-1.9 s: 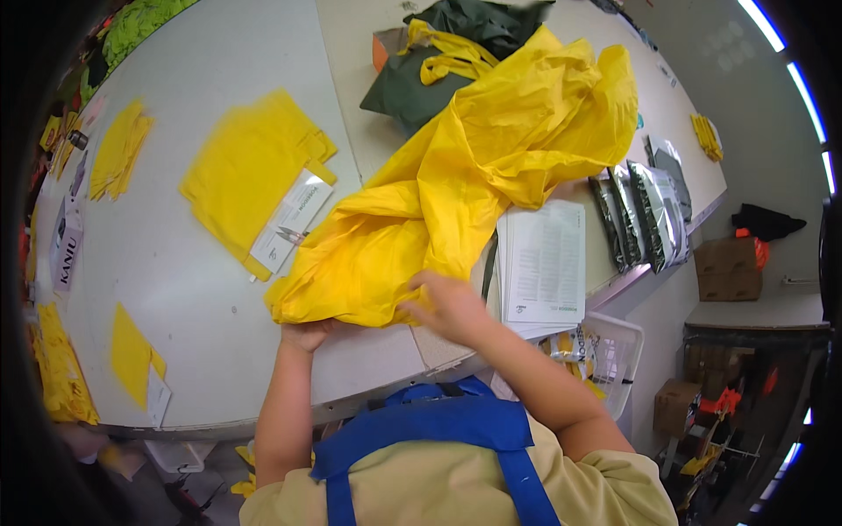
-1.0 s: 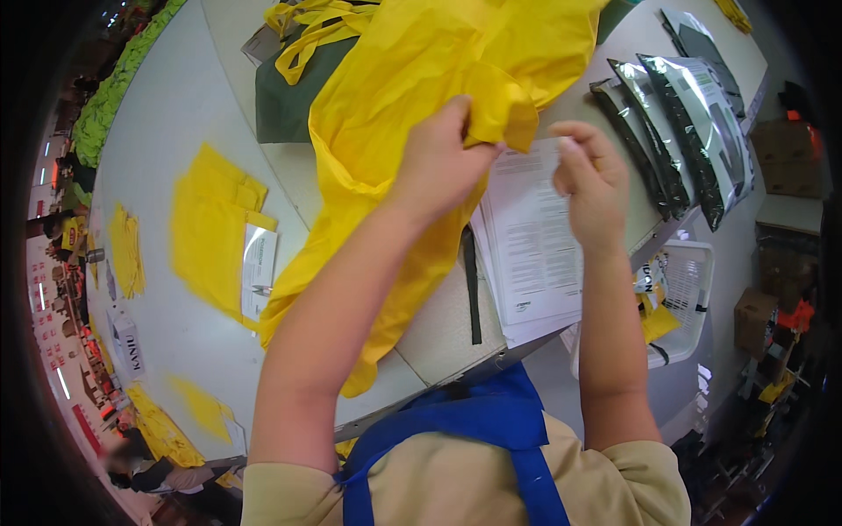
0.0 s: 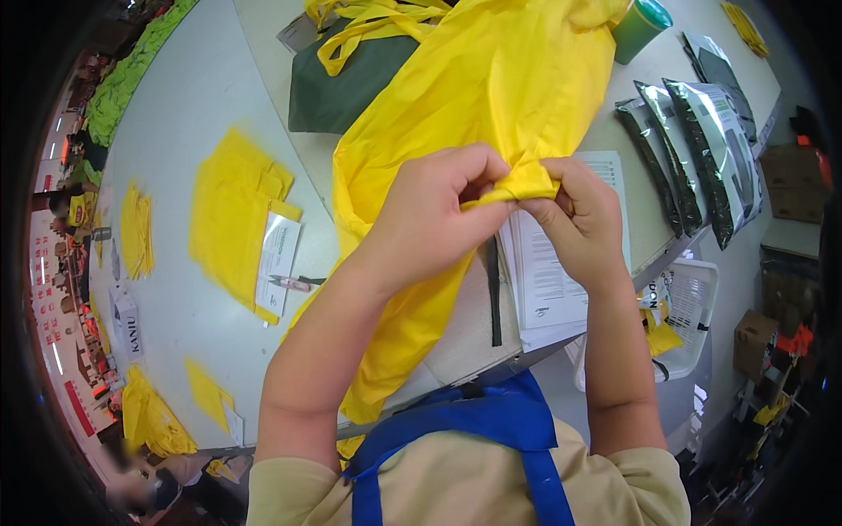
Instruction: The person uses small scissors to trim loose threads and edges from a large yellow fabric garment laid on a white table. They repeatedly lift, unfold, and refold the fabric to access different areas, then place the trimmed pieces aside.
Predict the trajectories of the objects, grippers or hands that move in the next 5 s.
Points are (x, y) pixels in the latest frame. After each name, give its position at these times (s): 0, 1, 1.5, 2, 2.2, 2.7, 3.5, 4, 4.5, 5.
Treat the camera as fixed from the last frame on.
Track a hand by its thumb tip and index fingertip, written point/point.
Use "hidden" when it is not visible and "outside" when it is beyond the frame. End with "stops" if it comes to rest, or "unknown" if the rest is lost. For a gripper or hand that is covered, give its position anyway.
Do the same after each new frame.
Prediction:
large yellow garment: (460, 151) (466, 161) (464, 163) (466, 164) (467, 165) (460, 168) (462, 172) (470, 172) (436, 188) (441, 171)
thin rubber band: hidden (570, 201) (560, 203) (553, 230) (566, 218) (570, 251) hidden hidden hidden hidden
left hand: (506, 216)/(502, 186) (554, 213)/(554, 195) (540, 208)/(533, 192) (540, 215)/(526, 190) (538, 211)/(532, 201) (547, 230)/(542, 207) (532, 263)/(523, 258) (482, 197)/(461, 135) (558, 259)/(575, 167) (553, 246)/(569, 212)
right hand: (529, 207)/(535, 183) (577, 199)/(557, 187) (616, 186)/(579, 169) (553, 222)/(550, 202) (594, 205)/(578, 213) (628, 208)/(608, 151) (545, 247)/(556, 226) (551, 250)/(569, 235) (550, 255)/(526, 246) (558, 259)/(563, 252)

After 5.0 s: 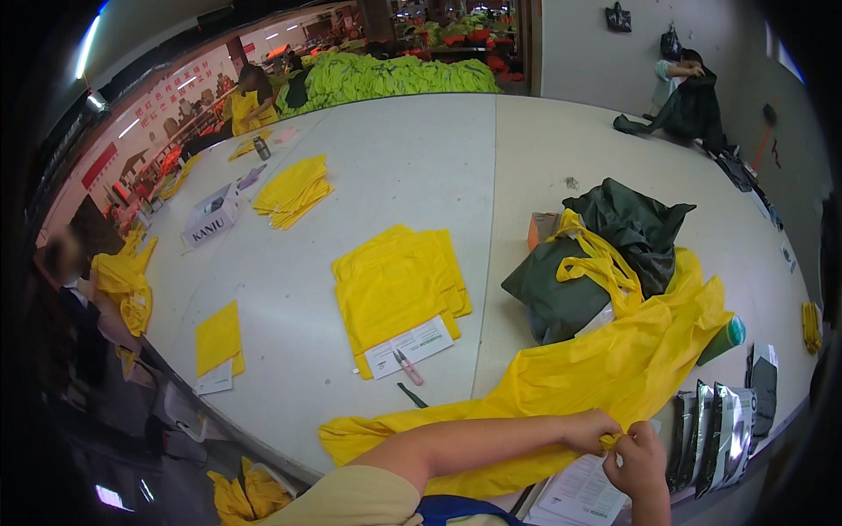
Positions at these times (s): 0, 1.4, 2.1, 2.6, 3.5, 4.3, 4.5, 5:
large yellow garment: (585, 381) (592, 376) (596, 368) (703, 253) (746, 283) stops
large yellow garment: hidden hidden hidden hidden hidden (257, 502) (258, 500) (201, 488)
left hand: (603, 453)/(623, 438) (582, 442)/(593, 429) (620, 365)/(629, 346) (680, 356)/(712, 292) outside (295, 498)/(279, 497) (284, 484)/(270, 493) (231, 513)/(230, 502)
right hand: (611, 455)/(618, 450) (600, 443)/(618, 425) (530, 461)/(611, 425) (726, 265)/(739, 231) (610, 426)/(608, 415) (281, 437)/(274, 424) (281, 440)/(274, 425) (230, 481)/(240, 489)

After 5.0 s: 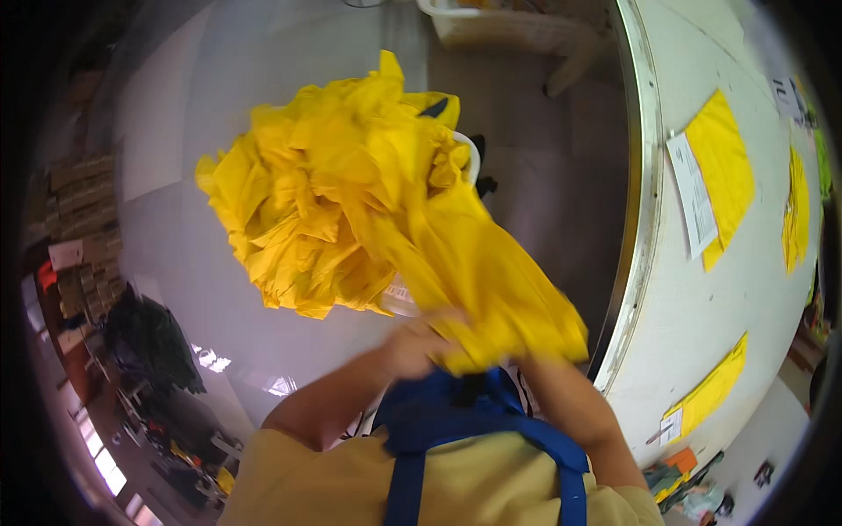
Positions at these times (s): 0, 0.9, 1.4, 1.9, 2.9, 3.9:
large yellow garment: (460, 263) outside hidden (745, 375) (706, 454) (722, 389)
folded yellow garment with paper sheet: (712, 178) (712, 178) (712, 178) (712, 178) (734, 431) (642, 471)
left hand: (447, 345)/(466, 316) (457, 249)/(522, 155) unknown
right hand: (505, 276)/(482, 269) outside (697, 452)/(707, 431) (669, 408)/(670, 388) (695, 450)/(696, 440) (656, 389)/(658, 387)

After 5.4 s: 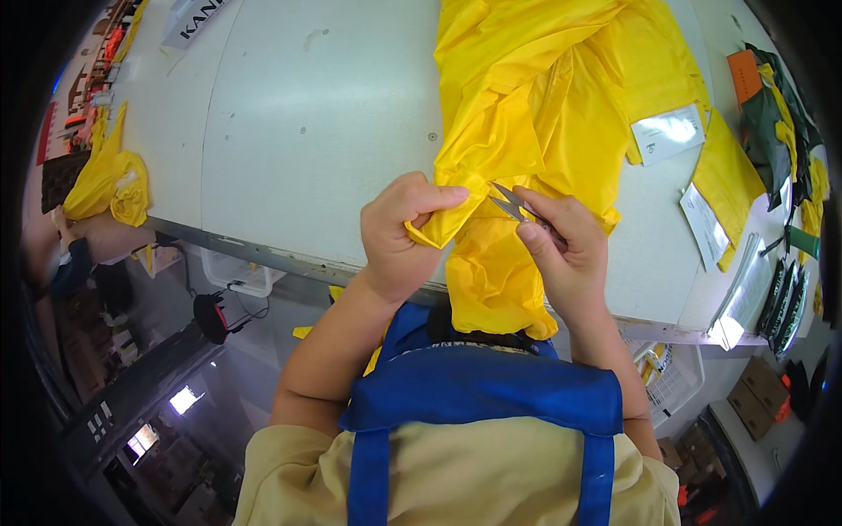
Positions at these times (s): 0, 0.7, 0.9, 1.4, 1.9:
large yellow garment: (520, 125) (529, 130) (526, 129) (518, 142) (502, 132)
small pink-handled scissors: (526, 214) (522, 218) (527, 220) (654, 211) (653, 225)
left hand: (456, 207)/(459, 200) (470, 212)/(460, 210) (469, 217)/(459, 213) (403, 188)/(404, 156) (413, 192)/(433, 176)
right hand: (517, 228)/(523, 194) (510, 236)/(513, 205) (514, 236)/(518, 208) (649, 220)/(662, 211) (545, 284)/(531, 256)

